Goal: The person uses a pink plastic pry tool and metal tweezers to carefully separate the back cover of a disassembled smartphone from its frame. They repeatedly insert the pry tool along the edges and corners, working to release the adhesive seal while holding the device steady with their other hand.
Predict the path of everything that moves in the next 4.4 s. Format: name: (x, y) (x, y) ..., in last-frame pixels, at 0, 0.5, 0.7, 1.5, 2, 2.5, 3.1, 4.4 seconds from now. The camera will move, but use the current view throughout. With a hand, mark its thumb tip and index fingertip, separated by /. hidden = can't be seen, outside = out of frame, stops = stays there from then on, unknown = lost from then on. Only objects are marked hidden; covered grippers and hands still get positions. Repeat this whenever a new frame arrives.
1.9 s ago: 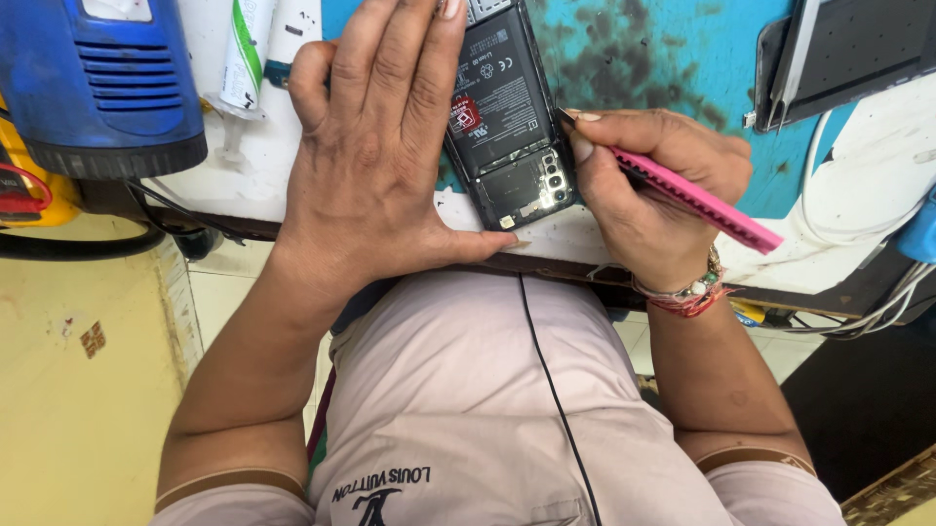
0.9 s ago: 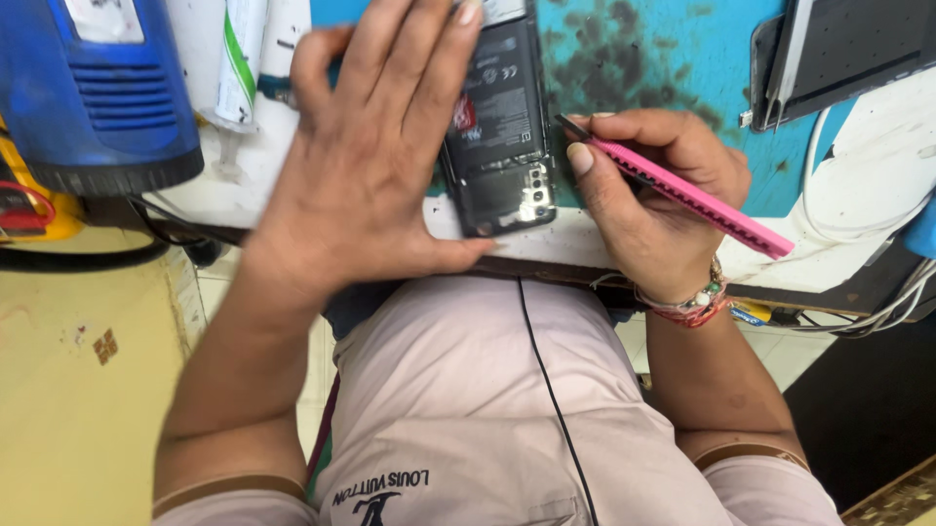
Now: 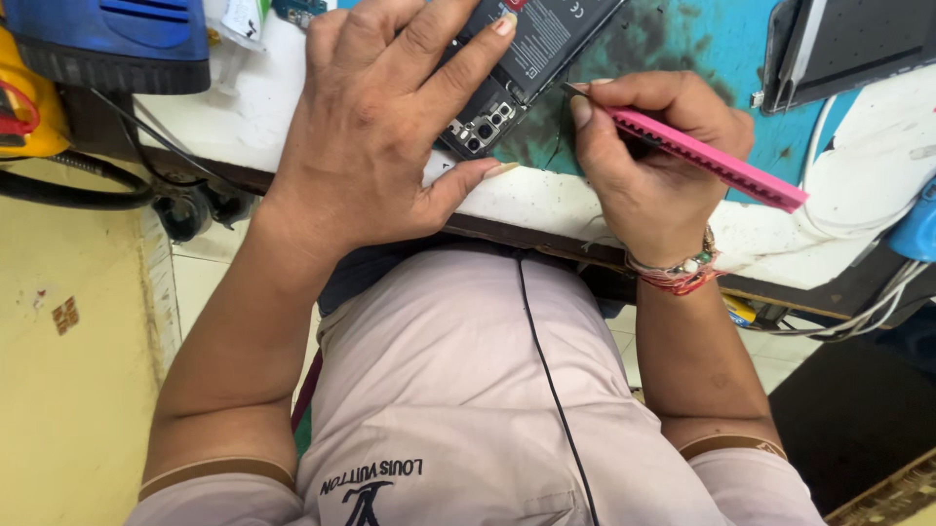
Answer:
opened black smartphone: (524, 32) (527, 39) (530, 39) (530, 36) (531, 32) (537, 33) (547, 29) (570, 7)
pink pry tool with blade: (690, 149) (678, 159) (682, 159) (672, 167) (640, 185) (687, 163) (736, 154) (740, 128)
left hand: (490, 169)/(497, 32) (495, 172)/(501, 39) (496, 172)/(504, 39) (499, 166)/(502, 35) (500, 168)/(501, 33) (493, 165)/(509, 40) (464, 99)/(507, 43) (495, 30)/(538, 12)
right hand: (584, 95)/(600, 97) (579, 99)/(597, 98) (588, 96)/(607, 95) (577, 106)/(587, 102) (575, 127)/(578, 116) (596, 107)/(622, 92) (602, 95)/(635, 77) (605, 107)/(620, 88)

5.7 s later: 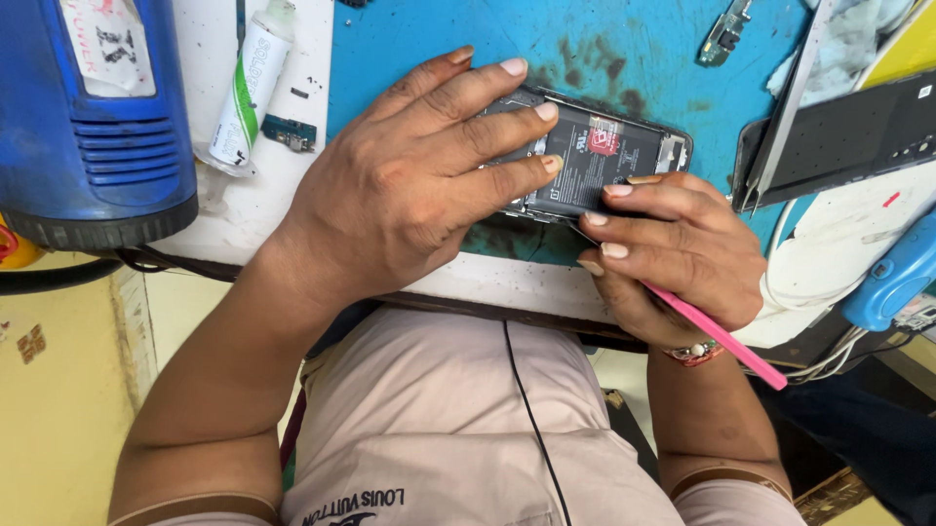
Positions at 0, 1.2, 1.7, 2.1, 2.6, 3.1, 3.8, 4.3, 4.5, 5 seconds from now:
opened black smartphone: (573, 161) (569, 164) (567, 167) (562, 170) (560, 171) (560, 173) (551, 176) (557, 170) stops
pink pry tool with blade: (684, 310) (704, 290) (697, 313) (651, 345) (664, 332) (705, 311) (701, 306) (647, 339) (640, 345) (674, 331)
right hand: (580, 249)/(607, 248) (584, 243)/(602, 234) (578, 235)/(593, 237) (575, 243)/(575, 253) (575, 252)/(598, 258) (578, 248)/(601, 243) (584, 224)/(588, 229) (582, 239)/(579, 254) (577, 242)/(571, 254) (581, 245)/(602, 256)

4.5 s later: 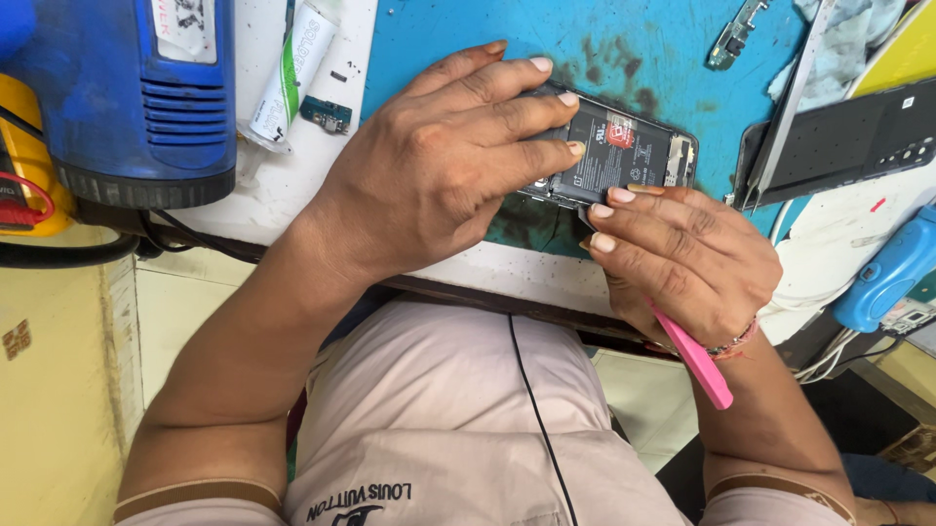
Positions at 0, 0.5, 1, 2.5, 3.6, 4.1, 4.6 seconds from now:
opened black smartphone: (582, 153) (587, 152) (587, 149) (578, 159) (585, 154) (577, 159) (542, 122)
pink pry tool with blade: (663, 320) (694, 308) (714, 294) (725, 267) (658, 340) (602, 288) (666, 273)
left hand: (512, 160)/(561, 151) (515, 158)/(561, 148) (518, 158)/(562, 150) (508, 160)/(558, 153) (509, 163)/(557, 153) (504, 164)/(555, 156) (465, 161)/(500, 130)
right hand: (600, 223)/(596, 233) (601, 228)/(623, 236) (603, 221)/(625, 221) (596, 214)/(609, 210) (591, 262)/(613, 244) (564, 247)/(563, 242) (645, 199)/(659, 194)

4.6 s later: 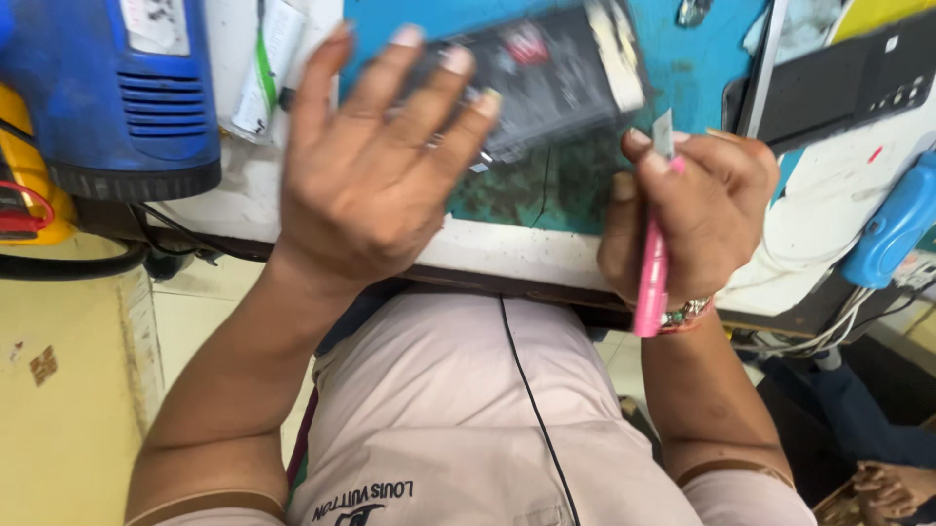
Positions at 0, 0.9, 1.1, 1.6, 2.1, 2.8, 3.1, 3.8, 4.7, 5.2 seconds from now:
opened black smartphone: (519, 85) (545, 94) (545, 93) (544, 95) (543, 92) (543, 93) (546, 94) (547, 93) (547, 92) (510, 106)
pink pry tool with blade: (657, 231) (654, 229) (647, 229) (616, 256) (623, 254) (644, 234) (645, 236) (656, 221) (649, 204) (699, 178)
left hand: (447, 131)/(479, 96) (516, 181)/(516, 101) (518, 182)/(514, 101) (519, 184)/(509, 112) (520, 183)/(511, 112) (519, 183)/(509, 112) (517, 184)/(511, 114) (519, 184)/(512, 111) (523, 194)/(511, 120) (527, 272)/(518, 124)
right hand: (630, 159)/(643, 150) (582, 174)/(592, 156) (576, 181)/(584, 164) (565, 200)/(567, 182) (573, 194)/(574, 173) (572, 182)/(576, 169) (579, 178)/(583, 165) (589, 169)/(594, 157) (598, 148)/(624, 105) (630, 129)/(627, 106)

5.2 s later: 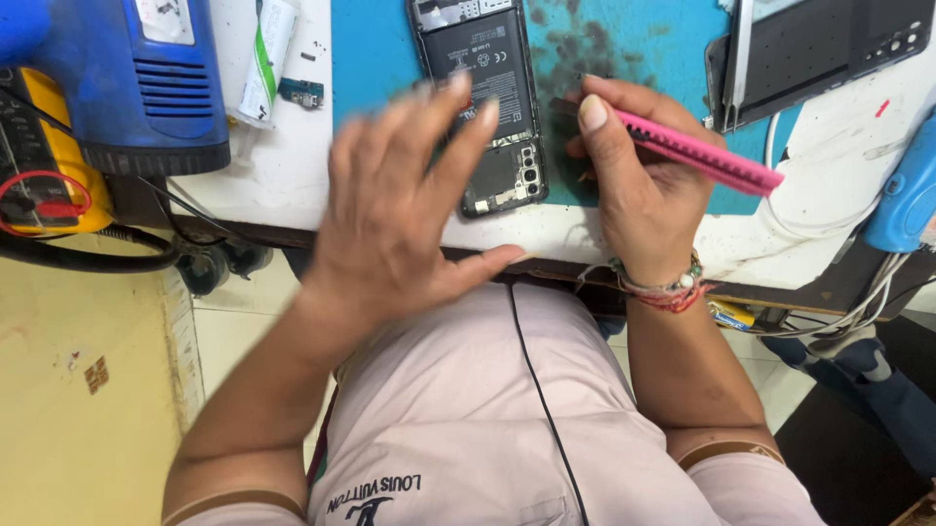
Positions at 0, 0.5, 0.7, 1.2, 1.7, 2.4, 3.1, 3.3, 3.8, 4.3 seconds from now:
pink pry tool with blade: (670, 146) (632, 198) (672, 173) (655, 169) (647, 177) (664, 146) (679, 129) (677, 136) (678, 139) (675, 151)
left hand: (517, 253)/(484, 109) (523, 219)/(409, 24) (528, 225)/(408, 42) (539, 213)/(415, 36) (533, 216)/(413, 44) (517, 224)/(420, 35) stops
right hand: (596, 107)/(594, 87) (579, 124)/(585, 95) (580, 110)/(599, 93) (563, 109)/(571, 95) (556, 103)/(562, 86) (557, 83)/(563, 75) (569, 88)/(574, 84) (568, 91)/(574, 87) (570, 93)/(575, 92) (569, 98)/(576, 97)

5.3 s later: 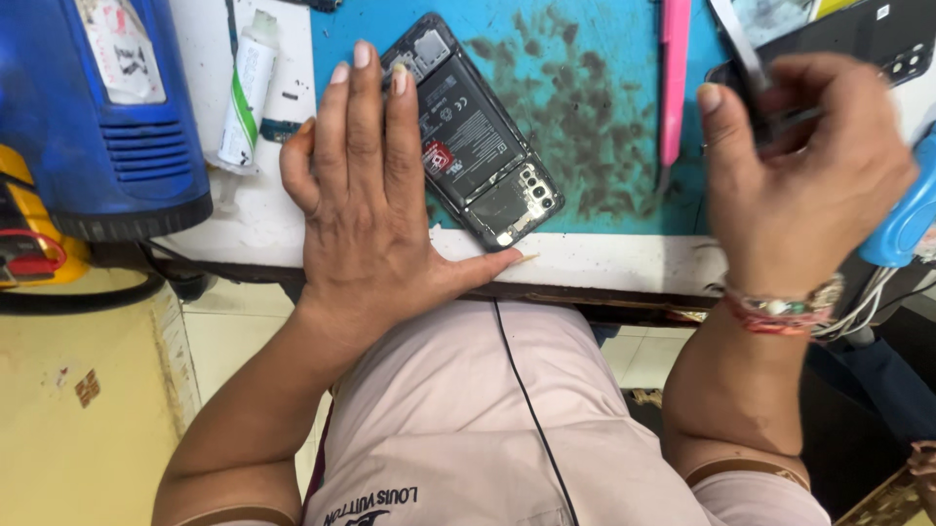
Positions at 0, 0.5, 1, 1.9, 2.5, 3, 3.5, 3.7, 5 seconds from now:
pink pry tool with blade: (673, 73) (673, 73) (673, 73) (673, 73) (673, 73) (673, 73) (726, 184) (688, 191) (625, 216)
metal tweezers: (746, 53) (832, 59) (678, 149) (674, 120) (761, 113) (751, 21) stops
left hand: (515, 260)/(398, 81) (510, 257)/(430, 82) (523, 260)/(438, 77) (533, 247)/(442, 76) (525, 242)/(444, 79) (526, 243)/(446, 80) (515, 250)/(439, 85) (515, 259)/(438, 85) (520, 248)/(436, 85)
right hand: (723, 115)/(770, 98) (779, 150)/(803, 107) (615, 160)/(635, 129) (591, 134)/(611, 116) (693, 110)/(693, 124) (670, 143)/(724, 139) (632, 137)/(654, 138) (593, 138)/(607, 124) (537, 151)/(539, 124)

